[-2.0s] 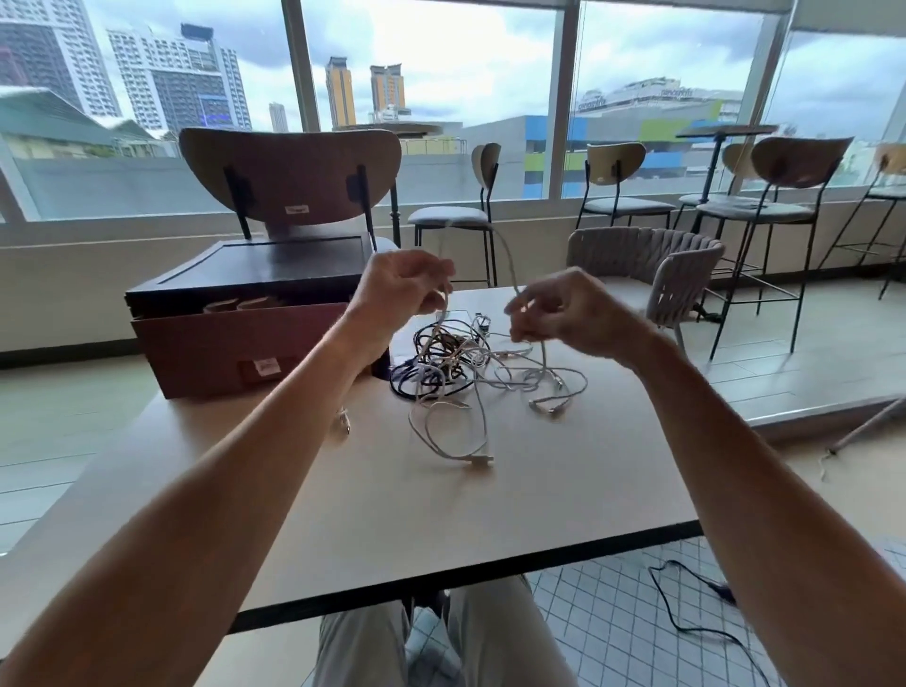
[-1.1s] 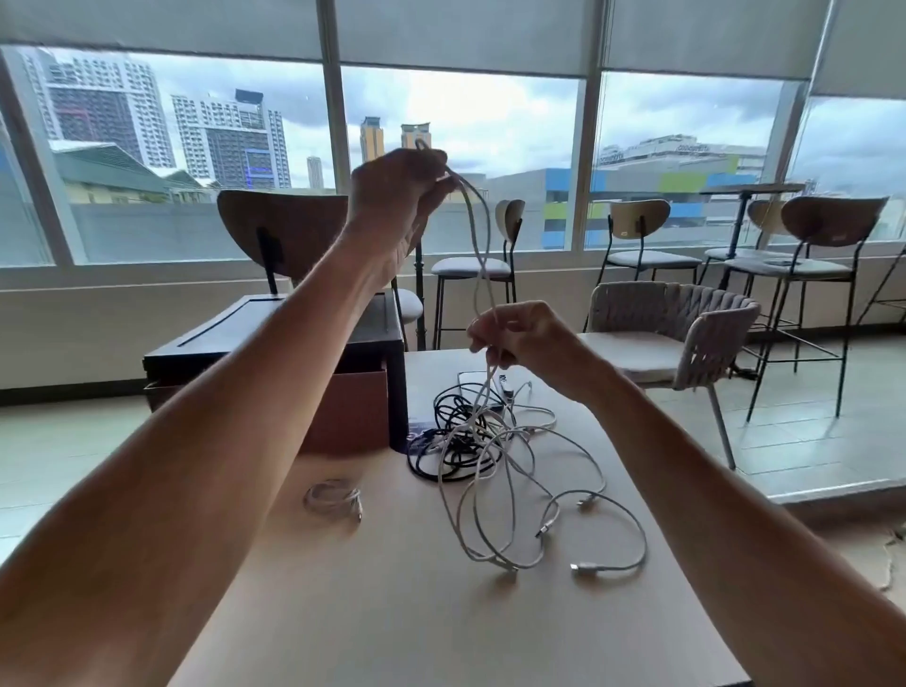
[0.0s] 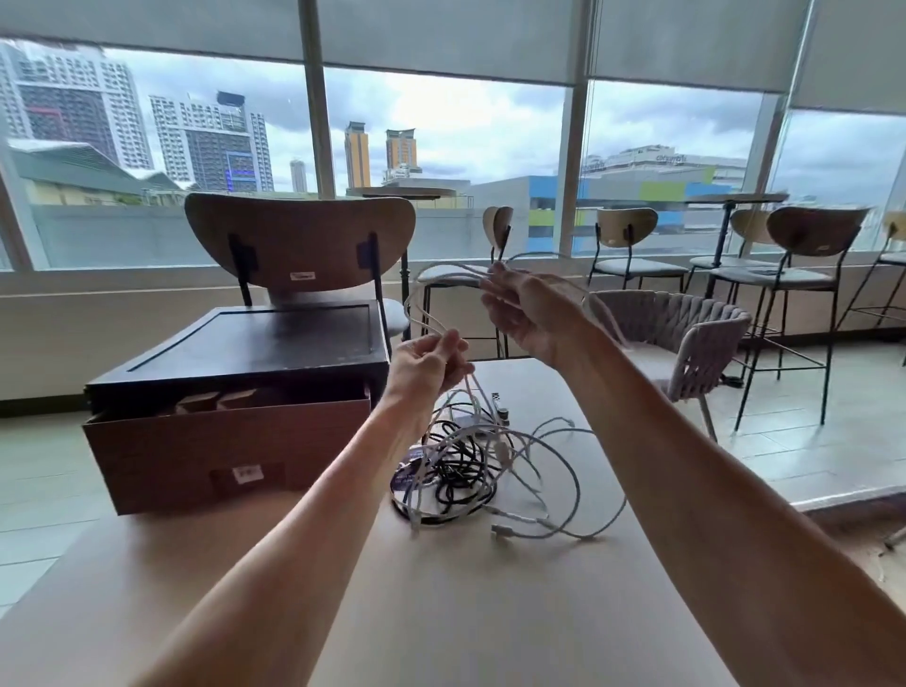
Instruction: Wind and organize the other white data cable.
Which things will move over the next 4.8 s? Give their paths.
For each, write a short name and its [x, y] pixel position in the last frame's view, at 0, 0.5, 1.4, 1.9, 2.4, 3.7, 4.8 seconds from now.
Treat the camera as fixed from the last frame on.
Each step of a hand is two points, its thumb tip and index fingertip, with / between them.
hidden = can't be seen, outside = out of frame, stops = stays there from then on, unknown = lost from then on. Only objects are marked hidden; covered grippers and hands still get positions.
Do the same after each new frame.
white data cable: [460, 290] [465, 310] [459, 317] [459, 297] [467, 282] [376, 396] [387, 381]
left hand: [454, 334]/[465, 346] [466, 256]/[462, 270] [420, 265]/[418, 279] [428, 236]/[422, 250] [426, 250]/[420, 265] [383, 314]/[385, 329] [364, 352]/[381, 364]
right hand: [492, 269]/[484, 277] [480, 343]/[467, 356] [509, 411]/[499, 402] [458, 410]/[452, 410] [506, 302]/[505, 296] [529, 339]/[513, 346] [579, 363]/[561, 365]

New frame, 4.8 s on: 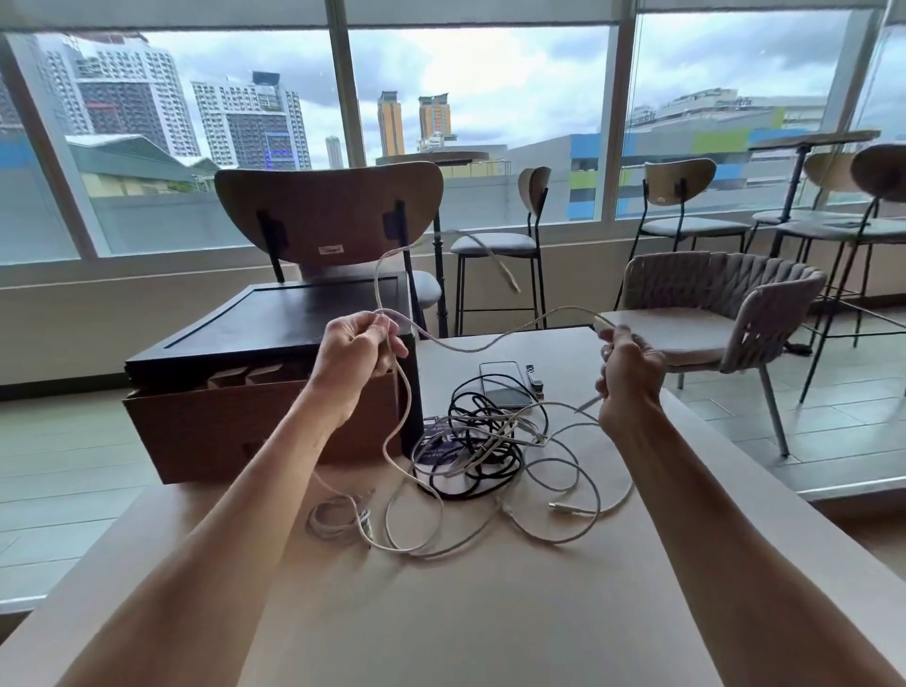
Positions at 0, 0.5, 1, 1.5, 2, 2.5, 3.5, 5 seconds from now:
white data cable: [411, 354] [398, 353] [395, 456] [460, 447] [474, 448] [468, 417] [429, 423] [437, 380]
left hand: [386, 324]/[402, 336] [355, 370]/[353, 384] [362, 477]/[347, 474] [467, 448]/[464, 431] [467, 433]/[477, 423] [460, 395]/[447, 418] [452, 330]/[477, 301] [440, 306]/[430, 327]
right hand: [621, 331]/[600, 334] [640, 288]/[631, 290] [597, 318]/[578, 317] [502, 411]/[500, 402] [508, 454]/[508, 445] [493, 395]/[506, 370] [463, 312]/[455, 342] [463, 354]/[437, 362]

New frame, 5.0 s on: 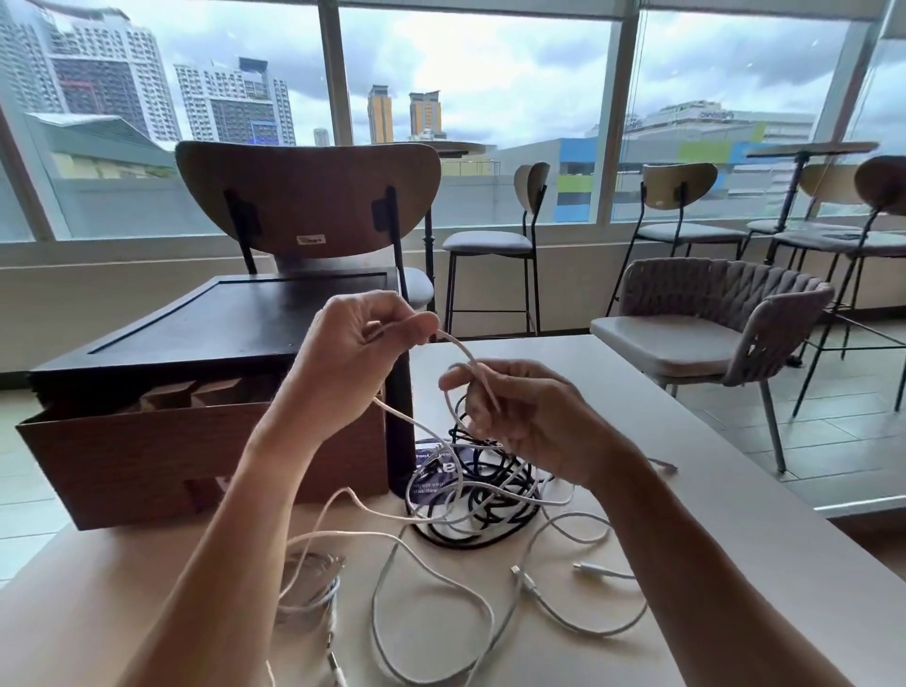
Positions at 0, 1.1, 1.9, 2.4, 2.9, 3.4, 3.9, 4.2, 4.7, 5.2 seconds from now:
white data cable: [439, 411] [503, 376] [454, 348] [463, 358] [502, 371] [464, 366] [458, 350] [473, 351] [513, 346] [545, 336]
left hand: [448, 315]/[431, 340] [472, 404]/[488, 407] [389, 286]/[401, 325] [422, 333]/[436, 339] [482, 393]/[486, 408] [458, 350]/[445, 367] [388, 304]/[390, 326] [423, 361]/[432, 370] [461, 385]/[468, 392] [471, 354]/[478, 345]
right hand: [472, 375]/[439, 385] [540, 318]/[527, 311] [479, 356]/[453, 373] [496, 332]/[449, 330] [515, 323]/[492, 318] [475, 346]/[444, 358] [484, 332]/[456, 357] [492, 318]/[477, 326] [530, 308]/[496, 295] [558, 295]/[534, 282]

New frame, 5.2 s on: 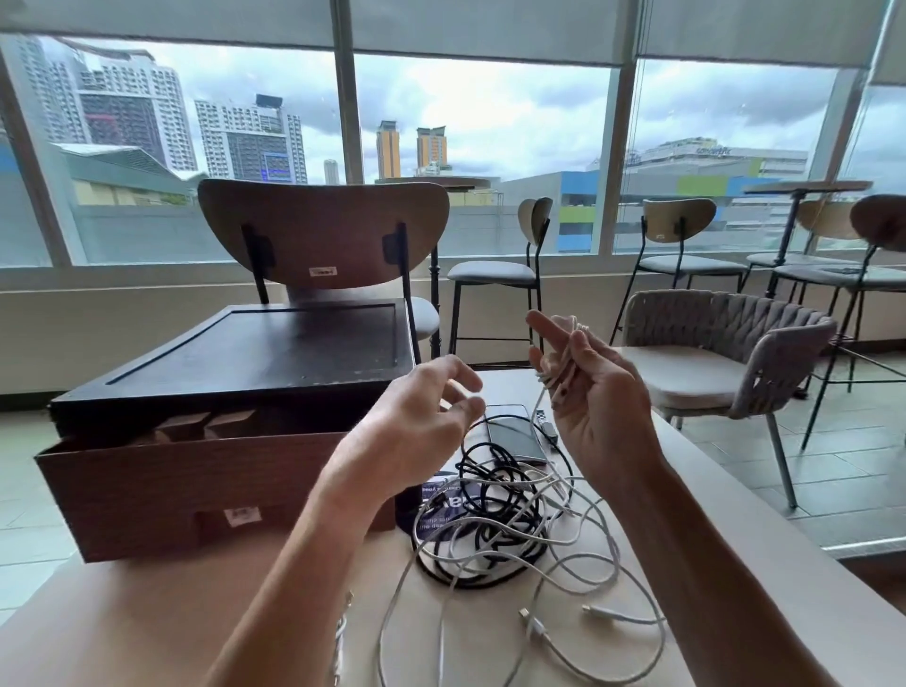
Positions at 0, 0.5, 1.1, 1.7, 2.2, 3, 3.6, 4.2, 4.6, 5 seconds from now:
white data cable: [555, 375] [493, 380] [527, 396] [476, 419] [470, 405] [519, 388] [506, 383] [479, 406] [492, 410] [486, 400]
left hand: [484, 393]/[490, 384] [466, 386]/[489, 385] [480, 457]/[502, 463] [433, 367]/[432, 386] [423, 333]/[409, 357] [455, 434]/[472, 443] [454, 453]/[466, 471] [425, 348]/[424, 364] [425, 376]/[432, 384] [434, 349]/[437, 345]
right hand: [567, 336]/[544, 323] [515, 344]/[472, 338] [547, 348]/[518, 338] [481, 385]/[460, 377] [480, 383]/[443, 402] [544, 348]/[502, 334] [494, 381]/[476, 384] [481, 377]/[444, 412] [487, 376]/[469, 399] [505, 350]/[477, 388]

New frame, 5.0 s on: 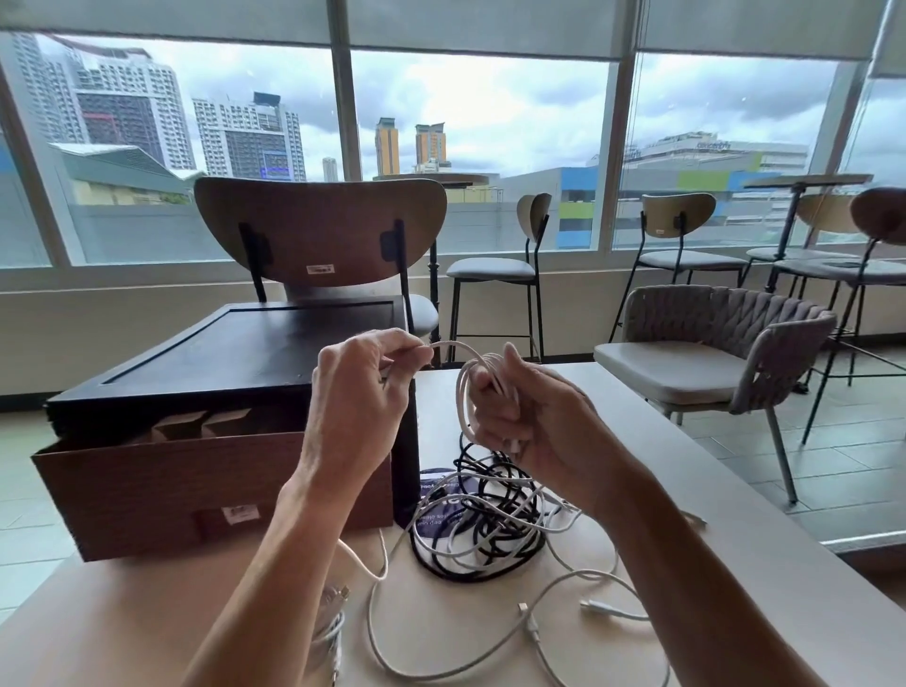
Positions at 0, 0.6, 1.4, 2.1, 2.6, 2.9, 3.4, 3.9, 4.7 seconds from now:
white data cable: [481, 397] [497, 379] [546, 379] [550, 382] [513, 402] [515, 404] [486, 425] [499, 383] [535, 378]
left hand: [429, 346]/[432, 341] [445, 386]/[452, 379] [490, 460]/[487, 469] [488, 460]/[494, 463] [459, 420]/[462, 434] [471, 445]/[470, 454] [448, 391]/[433, 391] [431, 379]/[437, 386] [491, 451]/[500, 468]
right hand: [499, 346]/[472, 384] [520, 343]/[484, 337] [565, 341]/[536, 333] [546, 354]/[525, 340] [504, 380]/[480, 370] [523, 358]/[470, 372] [478, 396]/[439, 423] [526, 353]/[509, 375] [530, 351]/[509, 361]

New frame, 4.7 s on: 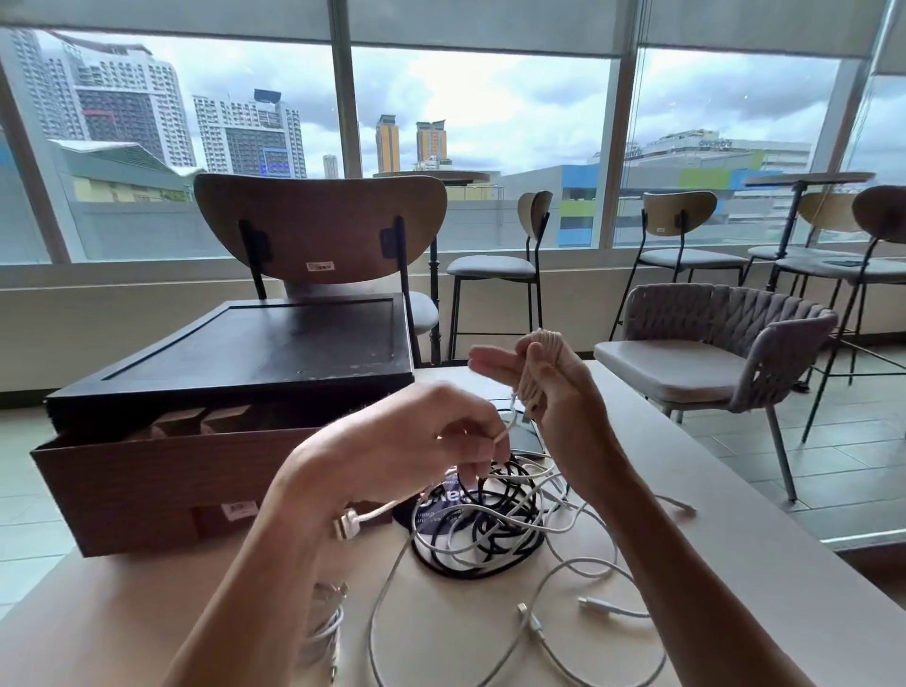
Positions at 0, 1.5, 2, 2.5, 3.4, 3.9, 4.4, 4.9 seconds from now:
white data cable: [535, 375] [455, 393] [417, 359] [407, 347] [408, 357] [388, 363] [432, 387] [452, 407]
left hand: [490, 448]/[500, 466] [429, 371]/[444, 356] [388, 333]/[395, 312] [377, 320]/[382, 297] [379, 330]/[384, 310] [364, 334]/[369, 314] [419, 357]/[432, 342] [443, 380]/[460, 369]
right hand: [530, 348]/[508, 358] [474, 382]/[462, 373] [456, 512]/[440, 488] [486, 492]/[416, 467] [515, 487]/[455, 452] [452, 466]/[448, 444] [530, 313]/[514, 322] [540, 355]/[527, 362]

